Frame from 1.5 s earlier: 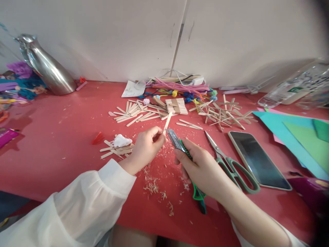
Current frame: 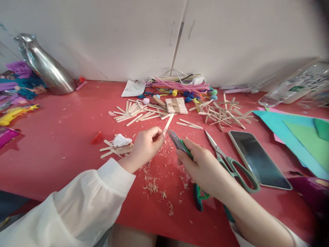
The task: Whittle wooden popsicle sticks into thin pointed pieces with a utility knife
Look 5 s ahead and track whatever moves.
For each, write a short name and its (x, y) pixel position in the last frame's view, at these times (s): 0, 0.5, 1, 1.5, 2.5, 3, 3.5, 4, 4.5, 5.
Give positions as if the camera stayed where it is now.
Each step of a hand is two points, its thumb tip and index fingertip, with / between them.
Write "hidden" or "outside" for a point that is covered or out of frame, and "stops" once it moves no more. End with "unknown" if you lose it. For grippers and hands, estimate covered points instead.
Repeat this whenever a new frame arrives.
wooden popsicle stick: (167, 126) (168, 126) (170, 129) (168, 128) (171, 131) (165, 124) (166, 126) (163, 122) (166, 124) (166, 125)
green utility knife: (186, 151) (185, 152) (182, 152) (195, 141) (196, 141) (184, 150) (185, 152) (183, 159) (184, 151) (184, 151)
left hand: (165, 135)/(164, 142) (165, 136)/(164, 143) (165, 138)/(163, 145) (167, 138)/(165, 144) (171, 142)/(170, 148) (166, 134)/(164, 140) (166, 134)/(164, 142) (164, 132)/(164, 138) (165, 134)/(164, 141) (165, 134)/(163, 140)
right hand: (177, 151)/(182, 157) (178, 152)/(179, 157) (187, 158)/(181, 154) (185, 138)/(184, 141) (183, 138)/(187, 139) (178, 149)/(182, 156) (176, 150)/(182, 159) (172, 147)/(176, 157) (177, 150)/(182, 158) (178, 151)/(181, 156)

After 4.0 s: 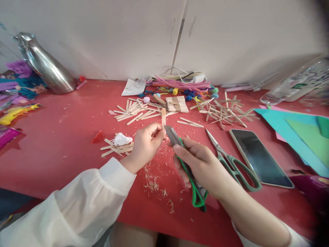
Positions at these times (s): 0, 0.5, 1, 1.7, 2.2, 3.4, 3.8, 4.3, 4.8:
wooden popsicle stick: (164, 121) (166, 122) (167, 123) (170, 125) (170, 127) (172, 149) (176, 145) (170, 124) (167, 121)
green utility knife: (184, 158) (185, 149) (185, 149) (182, 149) (182, 149) (194, 140) (199, 139) (193, 140) (183, 147)
left hand: (165, 131)/(165, 136) (165, 133)/(165, 139) (166, 133)/(164, 139) (168, 135)/(165, 143) (164, 137)/(161, 143) (178, 141)/(169, 156) (177, 139)/(176, 149) (171, 135)/(170, 142) (167, 134)/(166, 138)
right hand: (173, 146)/(176, 155) (178, 149)/(183, 156) (179, 150)/(182, 155) (185, 151)/(185, 148) (191, 155)/(183, 145) (180, 136)/(182, 140) (186, 130)/(192, 142) (184, 136)/(186, 140) (178, 148)/(179, 150)

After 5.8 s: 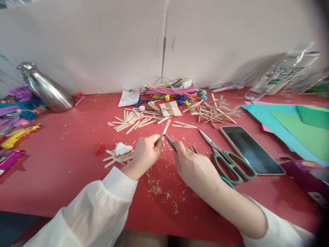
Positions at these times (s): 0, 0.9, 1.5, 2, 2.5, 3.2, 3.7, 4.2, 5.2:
wooden popsicle stick: (166, 129) (165, 127) (163, 128) (160, 129) (158, 131) (159, 128) (161, 131) (159, 132) (158, 130)
left hand: (164, 139)/(164, 147) (163, 136)/(164, 144) (162, 137)/(164, 142) (160, 137)/(161, 145) (158, 137)/(160, 143) (161, 134)/(161, 142) (159, 135)/(162, 142) (158, 136)/(160, 145) (159, 134)/(162, 140)
right hand: (179, 154)/(176, 152) (176, 153)/(176, 153) (171, 150)/(176, 154) (172, 151)/(175, 156) (172, 148)/(171, 151) (174, 149)/(171, 149) (175, 152)/(172, 153) (168, 151)/(173, 159) (172, 152)/(173, 158)

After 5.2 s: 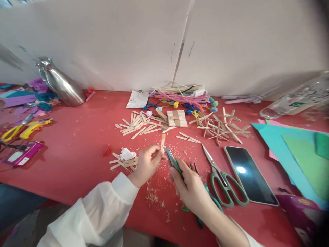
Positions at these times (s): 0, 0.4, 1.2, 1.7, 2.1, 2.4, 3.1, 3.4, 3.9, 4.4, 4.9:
wooden popsicle stick: (162, 144) (164, 146) (164, 142) (165, 142) (166, 142) (167, 142) (168, 145) (168, 145) (169, 145) (169, 147) (170, 148)
left hand: (163, 150)/(165, 155) (163, 151)/(165, 155) (165, 150)/(165, 158) (165, 151)/(166, 157) (166, 151)/(166, 156) (165, 151)/(165, 157) (163, 153)/(159, 161) (163, 153)/(160, 160) (164, 152)/(162, 159) (162, 154)/(160, 162) (162, 154)/(158, 162)
right hand: (172, 169)/(172, 175) (172, 170)/(174, 175) (171, 167)/(173, 173) (174, 168)/(173, 168) (174, 166)/(175, 172) (173, 166)/(175, 171) (174, 169)/(174, 168) (176, 171)/(175, 168) (174, 165)/(175, 173) (176, 169)/(176, 169) (179, 168)/(181, 172)

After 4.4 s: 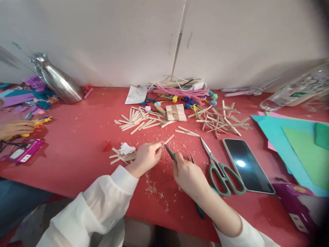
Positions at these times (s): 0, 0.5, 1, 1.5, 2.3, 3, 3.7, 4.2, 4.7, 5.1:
wooden popsicle stick: (168, 141) (168, 141) (163, 138) (168, 151) (165, 146) (163, 149) (158, 136) stops
green utility knife: (175, 159) (180, 159) (191, 149) (191, 150) (183, 154) (180, 156) (179, 155) (176, 157) (174, 157) (182, 155)
left hand: (160, 148)/(158, 156) (161, 148)/(157, 155) (157, 142)/(160, 141) (165, 151)/(162, 154) (164, 143)/(161, 151) (164, 146)/(159, 151) (161, 143)/(160, 152) (162, 145)/(160, 153) (163, 146)/(158, 155) (162, 144)/(161, 153)
right hand: (175, 162)/(174, 162) (177, 161)/(179, 165) (184, 145)/(184, 148) (178, 148)/(183, 148) (173, 155)/(175, 152) (170, 158)/(176, 159) (174, 157)/(175, 159) (172, 159)/(173, 162) (176, 160)/(174, 158) (178, 156)/(178, 156)

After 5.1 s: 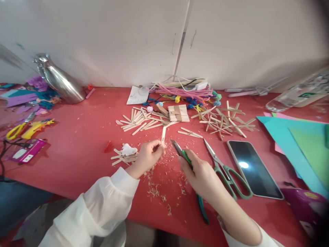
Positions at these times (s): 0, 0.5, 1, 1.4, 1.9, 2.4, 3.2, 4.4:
green utility knife: (185, 157) (182, 159) (181, 161) (180, 164) (181, 160) (178, 161) (177, 160) (187, 157)
right hand: (181, 158)/(181, 158) (178, 161)/(177, 162) (178, 163)/(178, 164) (174, 161)/(179, 169) (176, 161)/(177, 164) (176, 162)/(176, 163) (175, 162)/(176, 165) (183, 158)/(183, 156)

